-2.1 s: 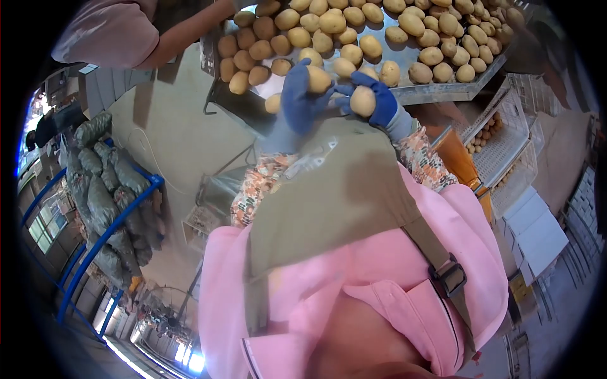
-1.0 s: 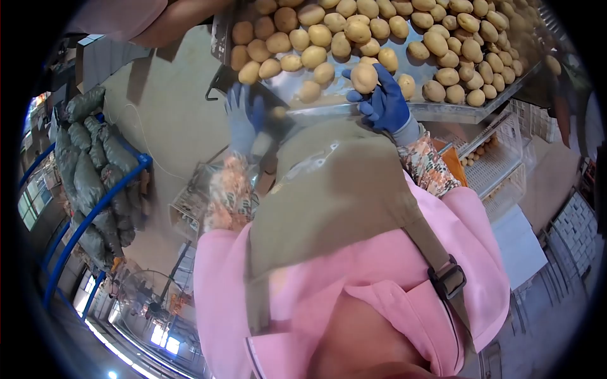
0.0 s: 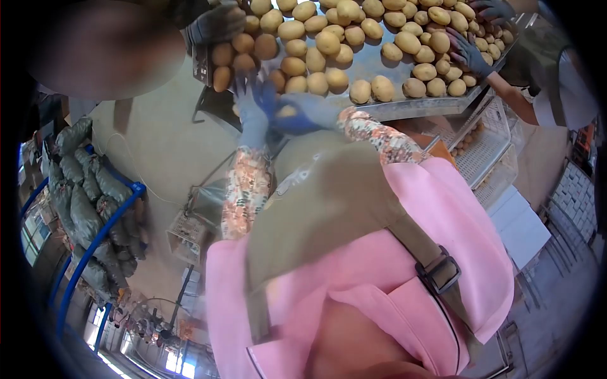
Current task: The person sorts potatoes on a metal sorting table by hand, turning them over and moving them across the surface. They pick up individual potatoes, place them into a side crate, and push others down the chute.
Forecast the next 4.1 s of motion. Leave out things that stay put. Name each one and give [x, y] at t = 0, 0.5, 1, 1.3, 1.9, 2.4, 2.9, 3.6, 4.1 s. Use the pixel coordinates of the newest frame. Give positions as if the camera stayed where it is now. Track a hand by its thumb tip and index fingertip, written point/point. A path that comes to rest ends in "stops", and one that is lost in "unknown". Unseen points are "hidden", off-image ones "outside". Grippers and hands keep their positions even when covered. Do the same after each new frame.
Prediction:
round yellow potato: [287, 112] [466, 128] hidden hidden hidden hidden hidden hidden hidden
yellow potato: hidden hidden hidden hidden [376, 25] [352, 44] [423, 124] hidden hidden
left hand: [271, 86]/[255, 69] [277, 107]/[259, 89] [308, 110]/[295, 84] [285, 107]/[264, 87] [297, 117]/[280, 94] [315, 97]/[307, 77] [273, 124]/[258, 110] [284, 123]/[265, 104] [283, 80]/[266, 63]
right hand: [282, 123]/[282, 110] [452, 127]/[446, 114] [345, 80]/[337, 71] [333, 77]/[324, 52] [369, 33]/[378, 15] [368, 32]/[336, 46] [427, 123]/[419, 118] [294, 94]/[286, 86] [319, 104]/[306, 93]

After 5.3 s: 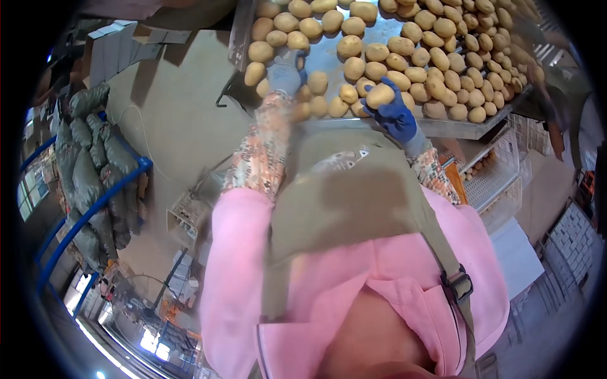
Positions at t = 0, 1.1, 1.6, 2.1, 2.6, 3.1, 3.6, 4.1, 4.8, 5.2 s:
oval yellow potato: [379, 96] [429, 147] hidden hidden hidden hidden hidden hidden hidden hidden
yellow potato: hidden [423, 123] [435, 87] hidden hidden hidden hidden hidden hidden hidden
left hand: [310, 73]/[301, 53] [325, 71]/[332, 63] [347, 105]/[338, 78] [313, 99]/[301, 81] [349, 100]/[345, 74] [289, 119]/[262, 104] [329, 110]/[312, 82] [354, 114]/[355, 98] [308, 118]/[299, 100] [313, 77]/[294, 56]
right hand: [381, 109]/[379, 82] [438, 118]/[412, 117] [447, 105]/[446, 93] [383, 71]/[384, 64] [449, 120]/[455, 108] [448, 156]/[442, 148] [376, 111]/[371, 103] [374, 91]/[380, 74] [335, 72]/[325, 65] [352, 111]/[342, 94]

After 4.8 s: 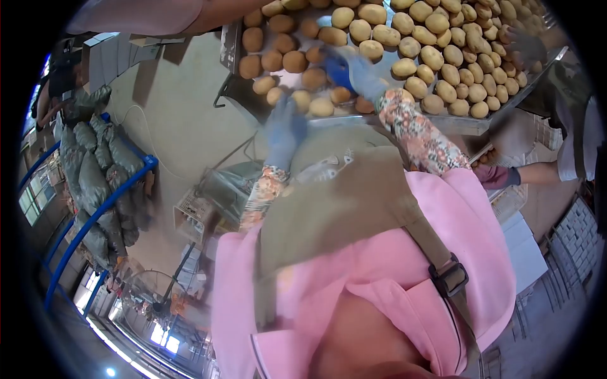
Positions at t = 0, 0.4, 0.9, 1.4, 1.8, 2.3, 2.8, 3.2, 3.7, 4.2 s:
large oval yellow potato: [332, 36] [332, 36] [326, 54] [351, 68] [383, 89] hidden hidden hidden hidden hidden
large oval yellow potato: hidden hidden hidden hidden hidden [329, 47] [329, 47] [338, 60] [382, 86] [401, 97]
left hand: [304, 117]/[295, 98] [307, 75]/[287, 55] [307, 116]/[289, 96] [332, 82]/[322, 61] [326, 114]/[321, 90] [298, 115]/[284, 99] [296, 130]/[285, 114] [311, 97]/[303, 84] [310, 56]/[317, 39] [315, 88]/[312, 81]
right hand: [328, 70]/[318, 63] [348, 109]/[337, 91] [325, 39]/[328, 25] [345, 82]/[347, 54] [375, 87]/[376, 59] [332, 93]/[332, 73] [346, 24]/[354, 19] [338, 68]/[336, 53] [366, 97]/[366, 77] [380, 103]/[399, 78]

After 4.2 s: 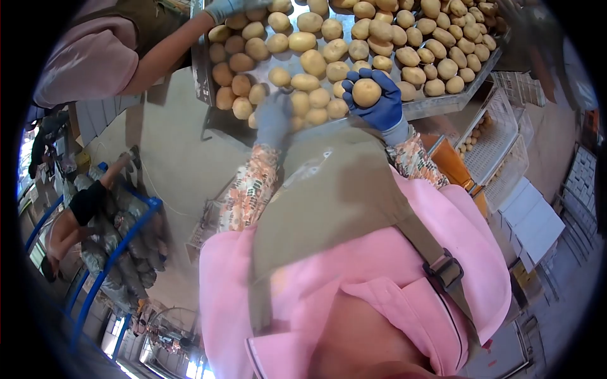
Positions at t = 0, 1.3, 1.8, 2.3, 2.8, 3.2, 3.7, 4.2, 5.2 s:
yellow potato: hidden hidden hidden hidden [314, 91] [446, 176] hidden hidden hidden
left hand: [289, 104]/[286, 97] [289, 136]/[275, 123] [298, 112]/[288, 100] [290, 113]/[282, 103] [296, 113]/[286, 99] [251, 108]/[237, 99] [302, 122]/[280, 97] [260, 88]/[231, 79] [293, 132]/[269, 112]
right hand: [349, 103]/[360, 74] [318, 107]/[298, 93] [311, 105]/[301, 92] [313, 105]/[308, 91] [312, 109]/[308, 87] [442, 155]/[439, 144] [306, 84]/[293, 83] [300, 121]/[284, 117] [340, 103]/[331, 97]

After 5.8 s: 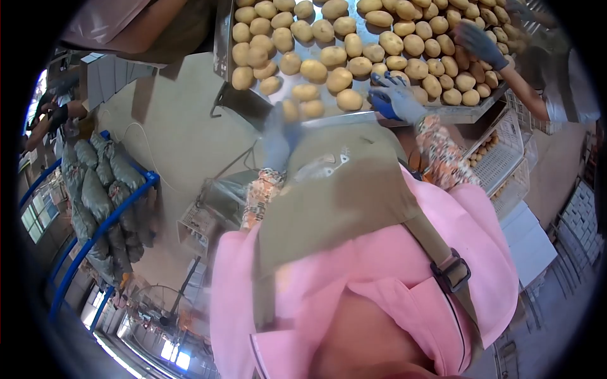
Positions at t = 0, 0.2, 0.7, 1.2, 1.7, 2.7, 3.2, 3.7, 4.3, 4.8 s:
left hand: [299, 125]/[281, 104] [287, 122]/[271, 111] [286, 107]/[275, 98] [289, 75]/[265, 59] [301, 106]/[286, 89] [302, 102]/[285, 85] [331, 116]/[326, 102] [286, 106]/[268, 89] unknown
right hand: [379, 93]/[373, 81] [343, 51]/[341, 44] [326, 113]/[314, 102] [350, 68]/[350, 49] [338, 16]/[338, 2] [341, 94]/[329, 84] [309, 101]/[294, 90] [387, 23]/[397, 10] [391, 101]/[381, 85] [402, 90]/[403, 66]

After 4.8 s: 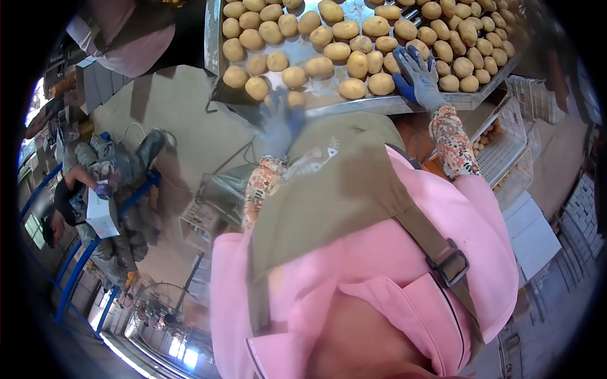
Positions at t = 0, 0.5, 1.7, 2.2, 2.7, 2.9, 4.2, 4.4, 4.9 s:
left hand: [301, 108]/[281, 89] [300, 110]/[280, 92] [305, 107]/[286, 92] [294, 132]/[279, 123] [280, 115]/[263, 107] [314, 97]/[300, 79] [282, 104]/[263, 88] [260, 90]/[243, 79] [320, 74]/[308, 51]
right hand: [397, 76]/[397, 52] [420, 34]/[429, 22] [314, 97]/[299, 83] [373, 94]/[376, 75] [354, 92]/[342, 79] [418, 77]/[416, 61] [351, 75]/[350, 56] [367, 59]/[361, 47] [341, 80]/[339, 64]

